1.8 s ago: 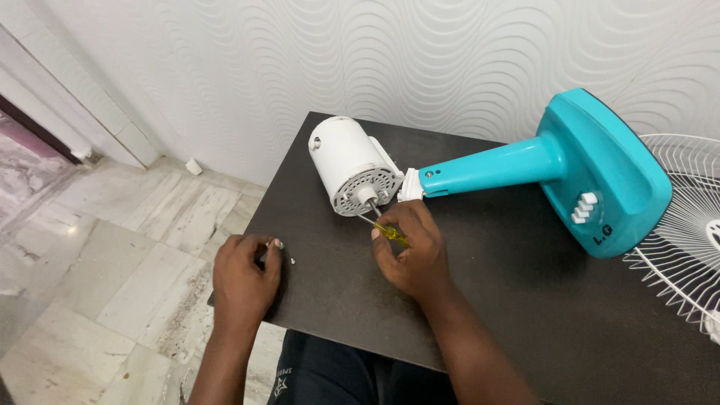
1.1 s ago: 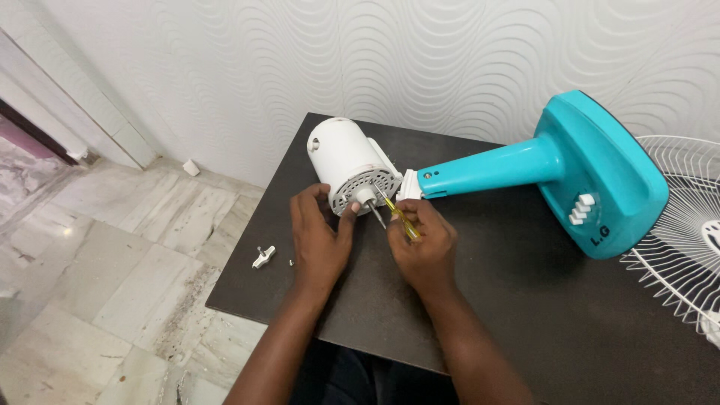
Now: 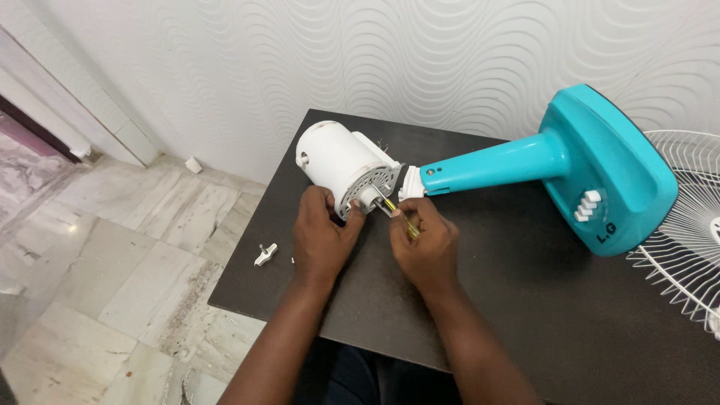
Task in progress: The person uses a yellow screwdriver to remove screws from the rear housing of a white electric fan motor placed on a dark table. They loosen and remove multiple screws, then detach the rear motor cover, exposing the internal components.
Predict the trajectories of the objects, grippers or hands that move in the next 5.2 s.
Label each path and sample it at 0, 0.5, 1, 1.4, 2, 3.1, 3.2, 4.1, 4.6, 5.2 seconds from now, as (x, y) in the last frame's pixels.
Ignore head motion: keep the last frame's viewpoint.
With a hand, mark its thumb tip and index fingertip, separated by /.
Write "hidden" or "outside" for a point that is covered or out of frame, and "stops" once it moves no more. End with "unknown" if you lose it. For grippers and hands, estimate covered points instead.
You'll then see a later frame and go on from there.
right hand: (395, 213)/(401, 210) (399, 211)/(404, 207) (403, 216)/(408, 209) (403, 208)/(406, 221) (397, 212)/(408, 203) (394, 212)/(408, 187) (398, 210)/(409, 187) (400, 205)/(409, 183) (391, 211)/(399, 190) (392, 212)/(397, 194)

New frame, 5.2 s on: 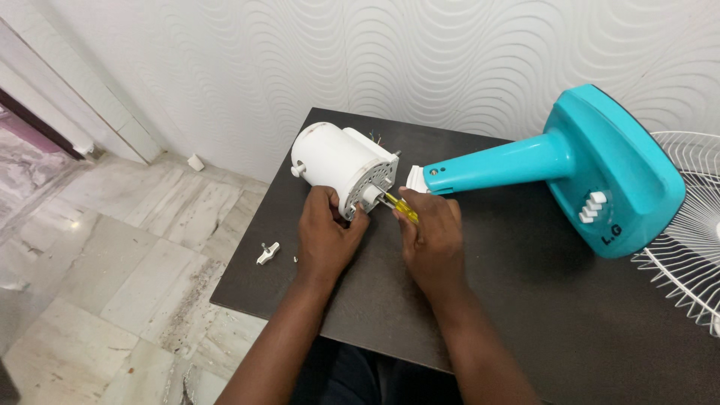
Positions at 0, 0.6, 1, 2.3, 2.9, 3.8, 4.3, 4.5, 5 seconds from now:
yellow screwdriver: (403, 207) (401, 204) (390, 222) stops
right hand: (396, 212)/(403, 193) (398, 207)/(403, 194) (384, 220)/(389, 212) (382, 220)/(390, 205) (382, 223)/(394, 209) (384, 218)/(395, 233) (382, 222)/(389, 210) (386, 215)/(391, 214) (380, 221)/(384, 208)

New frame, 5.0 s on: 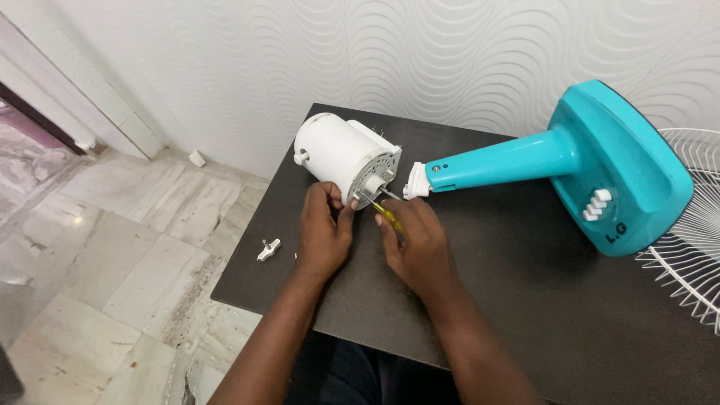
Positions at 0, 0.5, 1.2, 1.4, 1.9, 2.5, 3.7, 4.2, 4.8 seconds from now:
left hand: (352, 202)/(339, 197) (352, 204)/(341, 199) (354, 201)/(339, 195) (353, 200)/(339, 191) (354, 199)/(337, 196) (358, 195)/(334, 187) (351, 195)/(330, 183) (346, 195)/(340, 175) (347, 196)/(341, 177)
right hand: (381, 217)/(384, 204) (382, 220)/(379, 199) (388, 211)/(395, 203) (392, 209)/(393, 211) (387, 213)/(395, 211) (382, 215)/(394, 228) (377, 223)/(387, 231) (378, 223)/(389, 225) (382, 214)/(392, 227)

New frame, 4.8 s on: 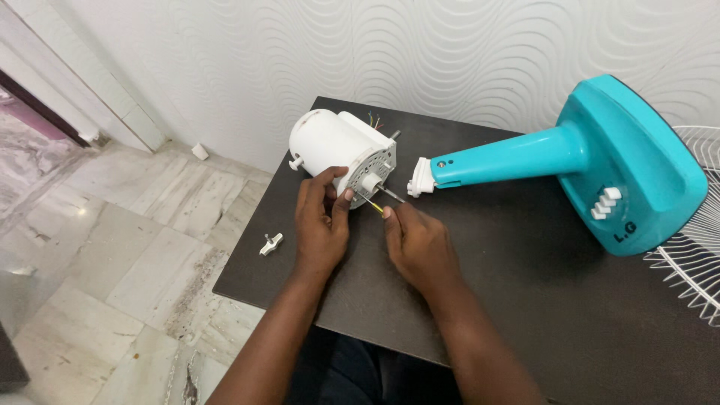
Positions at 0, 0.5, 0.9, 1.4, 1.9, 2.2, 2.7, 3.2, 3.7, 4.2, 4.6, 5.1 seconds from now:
left hand: (349, 192)/(344, 173) (349, 192)/(344, 171) (348, 192)/(343, 172) (349, 192)/(344, 173) (350, 192)/(345, 172) (350, 191)/(345, 171) (348, 191)/(344, 171) (350, 192)/(344, 173) (350, 192)/(343, 174) (359, 192)/(338, 192) stops
right hand: (385, 211)/(395, 223) (378, 221)/(385, 211) (380, 219)/(384, 195) (381, 213)/(383, 197) (374, 219)/(377, 200) (380, 213)/(382, 201) (378, 221)/(378, 200) (376, 220)/(378, 202) (375, 223)/(376, 215) (380, 218)/(381, 210) (385, 216)/(384, 201) (395, 209)/(398, 200)

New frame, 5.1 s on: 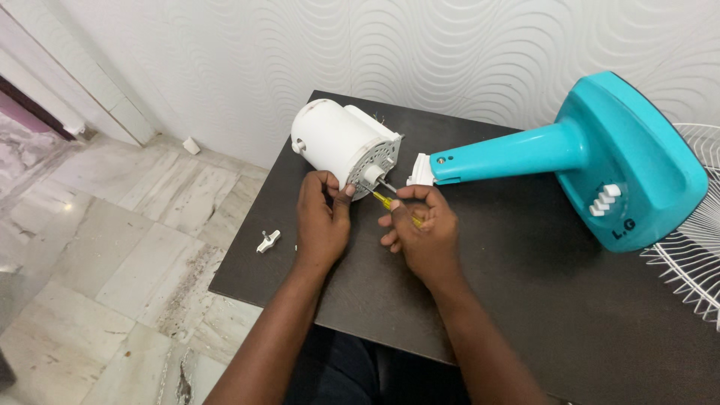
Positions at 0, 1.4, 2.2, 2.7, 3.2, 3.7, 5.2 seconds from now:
yellow screwdriver: (395, 207) (395, 202) (393, 207) (392, 208) (393, 207) (392, 205) (410, 200)
left hand: (351, 184)/(338, 188) (354, 189)/(340, 186) (352, 192)/(341, 186) (352, 188)/(339, 187) (352, 188)/(339, 186) (351, 187)/(339, 185) (349, 187)/(337, 173)
right hand: (395, 203)/(398, 195) (391, 205)/(399, 199) (384, 210)/(393, 199) (384, 212)/(391, 190) (386, 211)/(392, 183) (386, 208)/(393, 180) (398, 190)/(409, 182)

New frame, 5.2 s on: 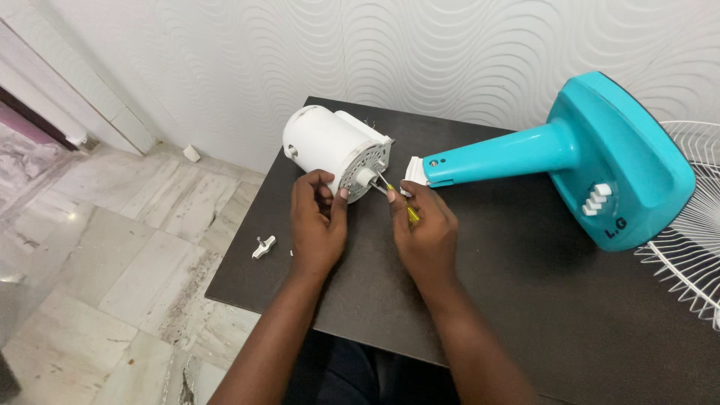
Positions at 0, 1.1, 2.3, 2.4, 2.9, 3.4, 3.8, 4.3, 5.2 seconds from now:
yellow screwdriver: (404, 205) (377, 216) stops
white fan motor: (335, 150) (343, 147) (343, 138) (342, 140) (345, 138) stops
left hand: (344, 193)/(331, 179) (344, 189)/(340, 173) (365, 178)/(362, 157) (364, 179)/(367, 154) (364, 182)/(369, 163) (366, 183)/(365, 165) (370, 180)/(370, 159) (373, 178)/(368, 169) (370, 180)/(369, 166)
right hand: (392, 195)/(403, 186) (369, 218)/(374, 207) (372, 217)/(377, 203) (371, 218)/(375, 204) (371, 218)/(378, 206) stops

